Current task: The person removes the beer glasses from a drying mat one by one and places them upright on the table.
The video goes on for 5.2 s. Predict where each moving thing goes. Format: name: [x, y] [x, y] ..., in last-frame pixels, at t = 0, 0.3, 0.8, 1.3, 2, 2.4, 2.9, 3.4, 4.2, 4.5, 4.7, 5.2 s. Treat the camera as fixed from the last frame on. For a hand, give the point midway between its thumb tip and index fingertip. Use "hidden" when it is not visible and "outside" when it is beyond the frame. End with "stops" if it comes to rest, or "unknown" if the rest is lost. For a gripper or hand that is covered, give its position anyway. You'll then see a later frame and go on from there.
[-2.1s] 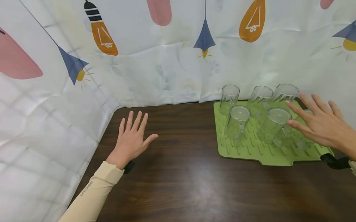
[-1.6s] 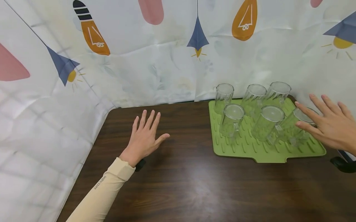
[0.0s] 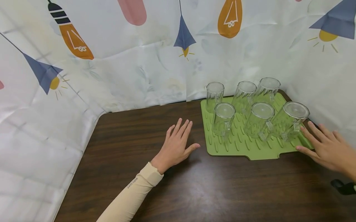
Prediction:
small clear glass beer mug: [223, 119] [223, 119] [223, 119] [223, 119] [223, 119] [223, 119] [226, 120] [224, 120] [219, 119] [217, 119] [215, 119] [209, 116]
left hand: [190, 134] [198, 134] [208, 135] [216, 137] [222, 136] [225, 135] [230, 137] [229, 134] [223, 132] [220, 132] [217, 132] [210, 131]
right hand: [297, 136] [293, 143] [291, 143] [290, 142] [290, 142] [290, 142] [289, 142] [289, 142] [290, 143] [290, 143] [291, 144] [296, 136]

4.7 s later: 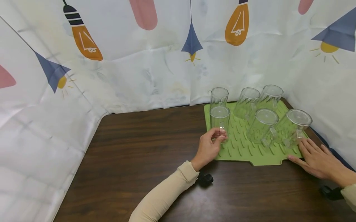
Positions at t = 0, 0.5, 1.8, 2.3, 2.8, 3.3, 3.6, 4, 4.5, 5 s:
small clear glass beer mug: [220, 123] [214, 120] [201, 112] [194, 110] [189, 109] [186, 111] [185, 113] [188, 117] [189, 120] [189, 122]
left hand: [222, 135] [215, 134] [196, 129] [187, 128] [181, 128] [179, 130] [179, 131] [182, 134] [185, 137] [185, 139]
right hand: [293, 149] [299, 141] [303, 89] [266, 87] [231, 92] [206, 102] [202, 105] [199, 110] [198, 115] [197, 117]

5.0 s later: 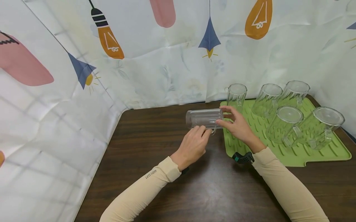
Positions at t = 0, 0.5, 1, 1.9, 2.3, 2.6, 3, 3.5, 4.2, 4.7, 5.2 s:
small clear glass beer mug: [205, 118] [205, 116] [207, 111] [203, 108] [203, 109] [203, 110] [203, 110] [202, 110] [199, 108] [195, 108] [193, 109]
left hand: [201, 136] [202, 129] [187, 122] [184, 120] [185, 120] [185, 118] [185, 119] [185, 118] [187, 118] stops
right hand: [214, 114] [215, 112] [218, 106] [215, 104] [214, 106] [214, 107] [213, 107] [213, 108] [218, 105] [227, 101] [239, 98]

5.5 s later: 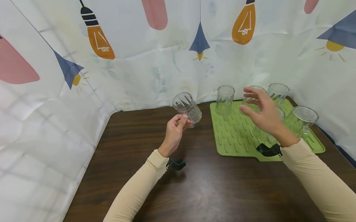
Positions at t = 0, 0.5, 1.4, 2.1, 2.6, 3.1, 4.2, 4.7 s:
small clear glass beer mug: [187, 108] [188, 106] [189, 105] [191, 105] [192, 106] [193, 105] [197, 105] [198, 104]
left hand: [182, 118] [183, 116] [184, 114] [186, 114] [187, 114] [188, 113] [192, 111] [195, 109]
right hand: [238, 98] [262, 96] [302, 108] [316, 118] [310, 134] [303, 138] unknown

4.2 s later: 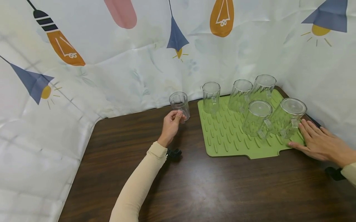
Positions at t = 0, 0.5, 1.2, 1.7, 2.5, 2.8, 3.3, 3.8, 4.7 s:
left hand: [177, 113] [179, 111] [167, 111] [167, 105] [202, 113] [214, 121] [236, 135] [253, 142] [265, 144]

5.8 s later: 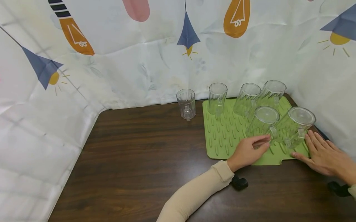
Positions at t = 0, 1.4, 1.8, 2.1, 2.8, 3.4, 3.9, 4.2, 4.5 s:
medium clear glass beer mug: [263, 125] [264, 128] [259, 128] [254, 129] [244, 127] [244, 123] [243, 121] [241, 121] [238, 121]
left hand: [268, 141] [272, 144] [265, 144] [260, 147] [248, 147] [239, 142] [233, 141] [230, 140] [226, 141]
right hand: [299, 144] [299, 145] [299, 145] [300, 144] [301, 144] [307, 131] [326, 115] [318, 109] [307, 104]

